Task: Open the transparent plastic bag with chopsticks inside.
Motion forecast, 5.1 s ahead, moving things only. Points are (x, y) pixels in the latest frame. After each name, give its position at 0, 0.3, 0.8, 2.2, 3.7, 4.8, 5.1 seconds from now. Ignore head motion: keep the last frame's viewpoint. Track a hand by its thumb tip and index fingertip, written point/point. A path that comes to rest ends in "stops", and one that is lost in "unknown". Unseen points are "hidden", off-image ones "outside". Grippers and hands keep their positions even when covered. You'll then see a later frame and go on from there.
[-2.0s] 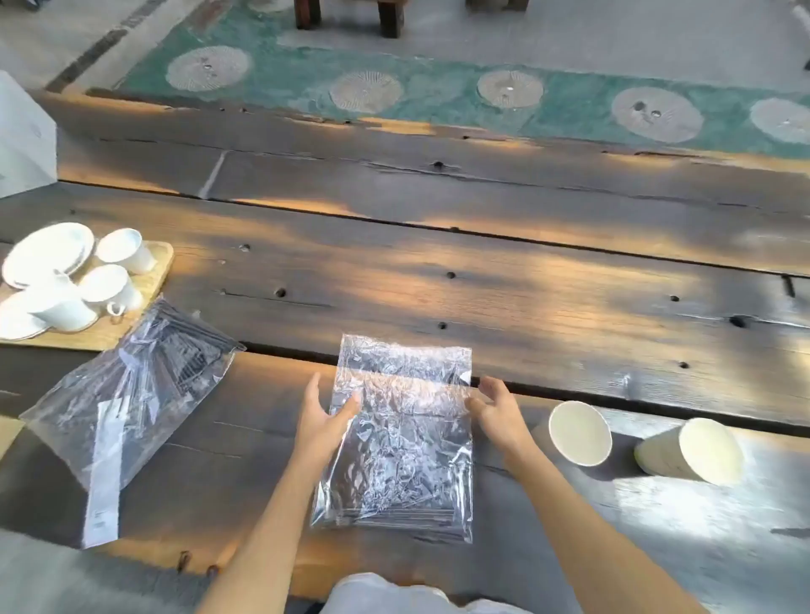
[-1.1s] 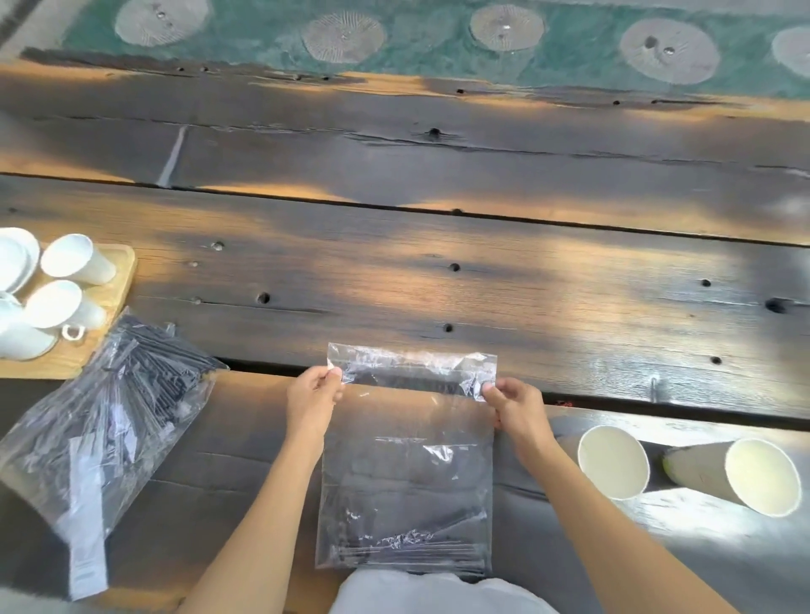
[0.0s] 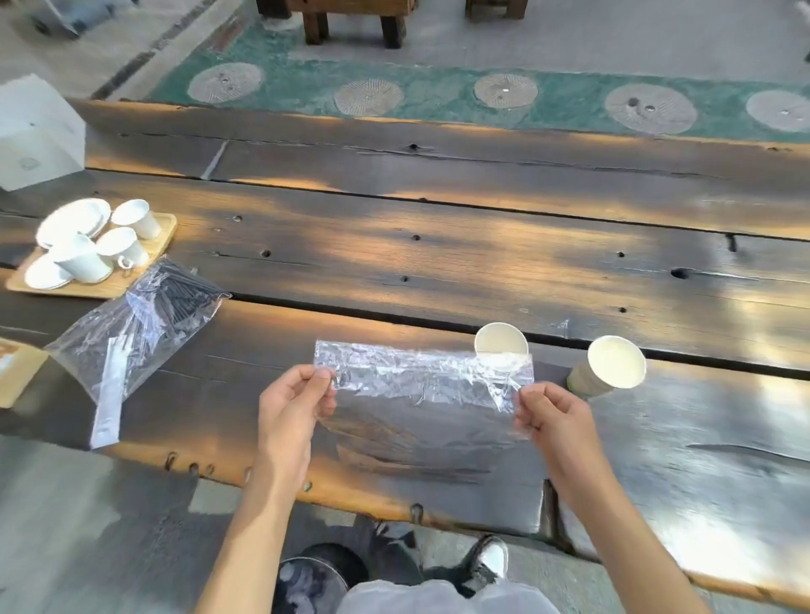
clear plastic bag: (421, 415) (446, 414) (456, 408) (424, 418) (419, 404) (419, 416) (422, 436)
bunch of black chopsticks: (411, 466) (412, 452) (404, 459) (390, 457) (380, 450) (422, 466) (426, 502)
left hand: (326, 377)/(334, 377) (340, 376)/(349, 382) (369, 358)/(377, 374) (379, 382)/(396, 391) (291, 318)/(308, 326) (352, 337)/(352, 353) (352, 345)/(363, 348)
right hand: (521, 391)/(514, 403) (560, 403)/(553, 416) (607, 384)/(614, 354) (438, 332)/(436, 359) (518, 377)/(507, 390) (501, 387)/(493, 406) (489, 391)/(484, 421)

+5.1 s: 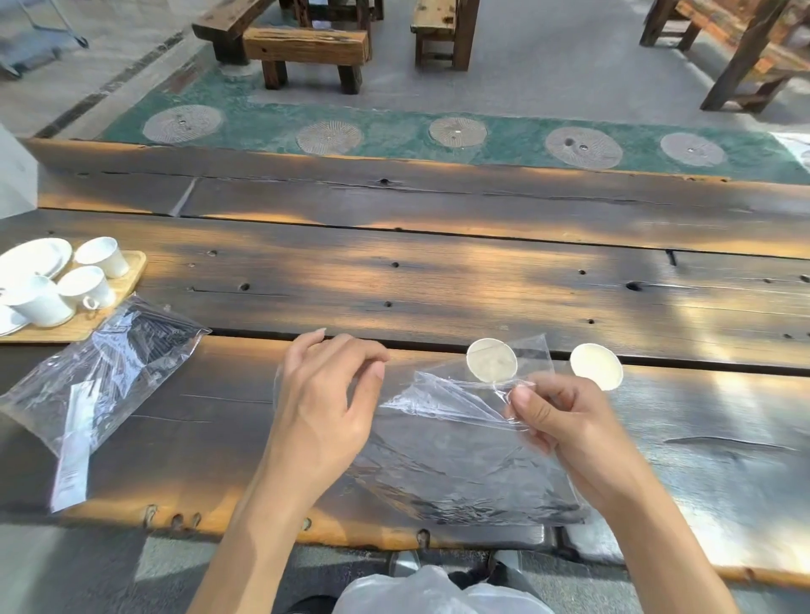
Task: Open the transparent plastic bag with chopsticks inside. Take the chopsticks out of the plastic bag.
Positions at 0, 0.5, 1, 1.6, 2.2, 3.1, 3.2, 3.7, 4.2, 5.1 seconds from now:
clear plastic bag: (453, 441) (441, 433) (433, 454) (461, 360) (518, 282) (482, 314) (480, 319) (467, 342) (487, 377) (491, 451)
bunch of black chopsticks: (462, 506) (480, 484) (472, 522) (451, 473) (454, 407) (348, 383) (346, 383) (335, 382) (330, 379) (377, 395)
bunch of transparent-wrapped chopsticks: hidden hidden hidden hidden hidden (354, 386) (353, 386) (339, 387) (331, 384) (370, 404)
left hand: (377, 360)/(385, 362) (420, 384)/(415, 394) (395, 366)/(402, 375) (271, 327)/(249, 294) (449, 390)/(468, 393) (373, 390)/(361, 373) (371, 390)/(360, 373) (359, 385)/(348, 371) (355, 386)/(346, 367) (375, 378)/(403, 380)
right hand: (515, 389)/(507, 422) (504, 407)/(501, 437) (505, 410)/(507, 444) (547, 326)/(540, 353) (622, 305)/(602, 320) (607, 311)/(600, 288) (597, 317)/(590, 300) (583, 353)/(574, 351) (589, 344)/(519, 350) (410, 392)/(394, 371)

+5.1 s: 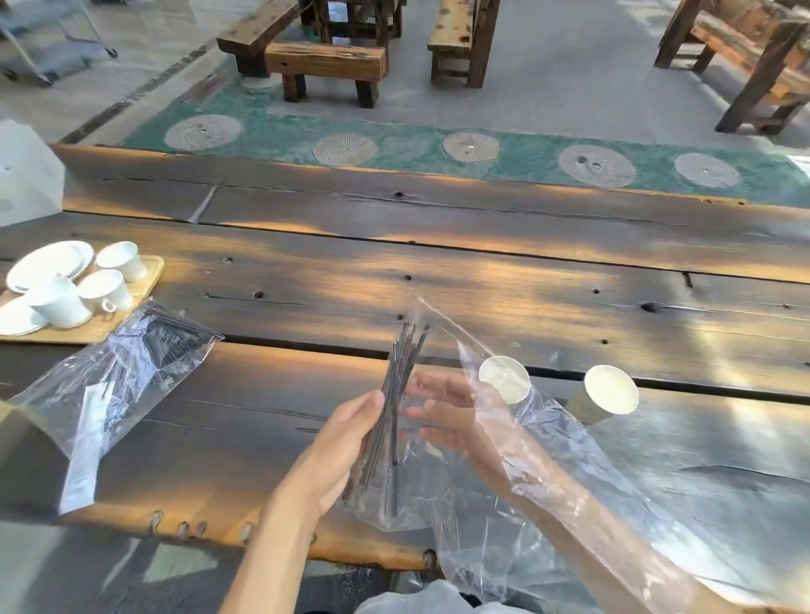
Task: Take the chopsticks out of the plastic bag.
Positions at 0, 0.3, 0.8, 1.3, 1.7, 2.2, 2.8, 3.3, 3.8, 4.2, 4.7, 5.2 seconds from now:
clear plastic bag: (506, 475) (503, 484) (497, 496) (508, 499) (501, 502) (503, 499) (472, 452) (423, 442) (341, 398) (323, 409) (332, 416) (343, 412)
bunch of black chopsticks: (391, 411) (392, 430) (412, 437) (416, 440) (414, 451) (410, 474) (447, 414) (457, 405) (516, 349) (497, 356) (483, 363) (449, 434)
bunch of transparent-wrapped chopsticks: (385, 420) (384, 440) (406, 455) (409, 457) (407, 463) (404, 477) (446, 400) (449, 366) (506, 323) (480, 333) (466, 343) (440, 400)
left hand: (390, 394)/(418, 397) (387, 405)/(396, 402) (402, 423)/(399, 419) (402, 424)/(393, 418) (383, 421)/(381, 418) (386, 360)/(392, 372) (345, 398)/(353, 404) (311, 404)/(320, 408) (271, 437)/(269, 438) (261, 460)/(261, 458) (260, 469)/(264, 475) (363, 458)/(352, 420)
right hand: (425, 410)/(409, 388) (399, 410)/(403, 397) (402, 417)/(406, 417) (405, 421)/(396, 415) (406, 422)/(398, 423) (391, 452)/(402, 459) (448, 399)/(443, 404) (447, 392)/(440, 400) (510, 334)/(503, 337) (492, 344)/(486, 345) (479, 350)/(473, 352) (442, 425)/(447, 426)

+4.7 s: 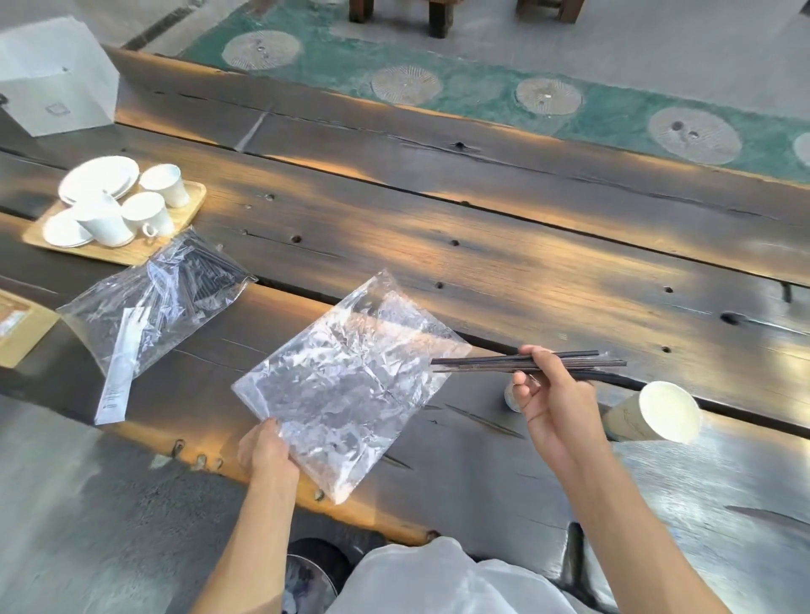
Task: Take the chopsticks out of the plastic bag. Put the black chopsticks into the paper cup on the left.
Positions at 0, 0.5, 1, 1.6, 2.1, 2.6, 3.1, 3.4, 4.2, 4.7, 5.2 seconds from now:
clear plastic bag: (354, 380) (364, 380) (332, 377) (322, 372) stops
bunch of black chopsticks: (529, 362) (473, 423) (447, 427) (452, 418) (452, 418) (452, 418) (400, 415) (403, 418) (444, 411) (466, 402) (527, 404)
bunch of transparent-wrapped chopsticks: (529, 365) (474, 419) (449, 407) (452, 385) stops
left hand: (277, 422)/(280, 426) (379, 430)/(374, 389) (380, 432)/(353, 392) (377, 415)/(364, 390) (403, 411)/(406, 401) (439, 397)/(447, 405) (414, 399)/(419, 397) (412, 403)/(417, 401) (446, 392)/(440, 380) (477, 391)/(486, 375) (538, 408)/(539, 377)
right hand: (528, 349)/(520, 350) (468, 415)/(473, 417) (444, 407)/(450, 412) (478, 406)/(474, 410) (521, 452)/(518, 461) (480, 433)/(478, 430) (461, 406)/(470, 417) (446, 403)/(456, 406) (440, 403)/(452, 408) (476, 368)/(475, 378) (525, 377)/(520, 391)

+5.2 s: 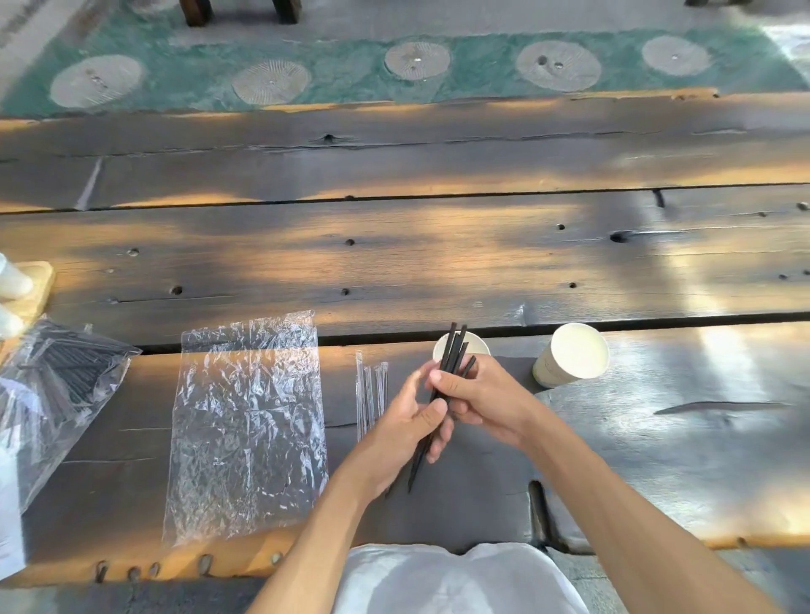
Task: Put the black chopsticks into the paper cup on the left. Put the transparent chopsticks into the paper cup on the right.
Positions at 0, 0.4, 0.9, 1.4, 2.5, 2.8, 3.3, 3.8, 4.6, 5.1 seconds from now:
bunch of black chopsticks: (437, 403) (460, 371) (478, 360) (500, 343) (470, 358) (481, 349) stops
bunch of transparent-wrapped chopsticks: (371, 403) (371, 403) (371, 403) (371, 403) (375, 408) (362, 413) (435, 363) (450, 377) (603, 348) (621, 345)
left hand: (449, 402)/(445, 367) (451, 397)/(457, 417) (436, 383)/(439, 399) (372, 395)/(386, 407) (371, 427)/(368, 432) (365, 404)/(368, 414) (410, 418)/(424, 436) (410, 397)/(419, 414) (424, 436)/(395, 381) (431, 444)/(406, 385)
right hand: (428, 375)/(429, 391) (450, 356)/(457, 368) (463, 352)/(466, 362) (490, 333)/(490, 340) (488, 347)/(481, 340) (437, 370)/(432, 378) (421, 338)/(424, 358) (436, 348)/(438, 363) (624, 335)/(622, 337) (635, 331)/(634, 336)

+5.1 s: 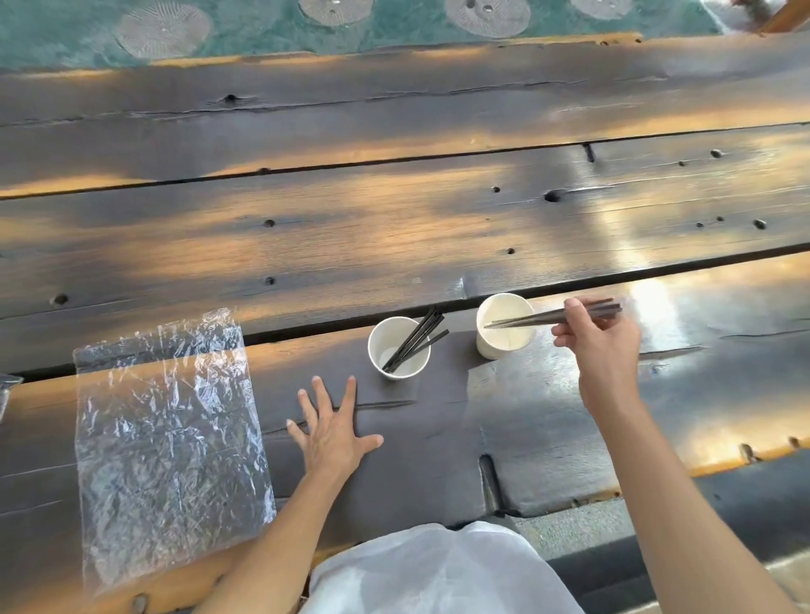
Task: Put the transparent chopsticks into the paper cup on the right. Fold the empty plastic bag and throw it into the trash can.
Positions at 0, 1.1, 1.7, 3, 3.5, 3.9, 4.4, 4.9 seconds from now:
clear plastic bag: (171, 443) (171, 443) (252, 438) (256, 433) (238, 395) (250, 432) (258, 429) (259, 424)
bunch of transparent-wrapped chopsticks: (557, 317) (541, 313) stops
left hand: (380, 434)/(348, 376) (271, 433)/(234, 405) (326, 511)/(285, 462) (173, 418)/(172, 412) (126, 369)/(155, 385) (145, 420)/(144, 415) (150, 453)/(146, 444) (228, 474)/(240, 479)
right hand: (569, 302)/(569, 308) (361, 385)/(347, 379) (349, 441)/(346, 435) (317, 374)/(321, 368) (302, 329)/(293, 341) (308, 384)/(310, 392) (333, 418)/(331, 402) (263, 480)/(256, 484)

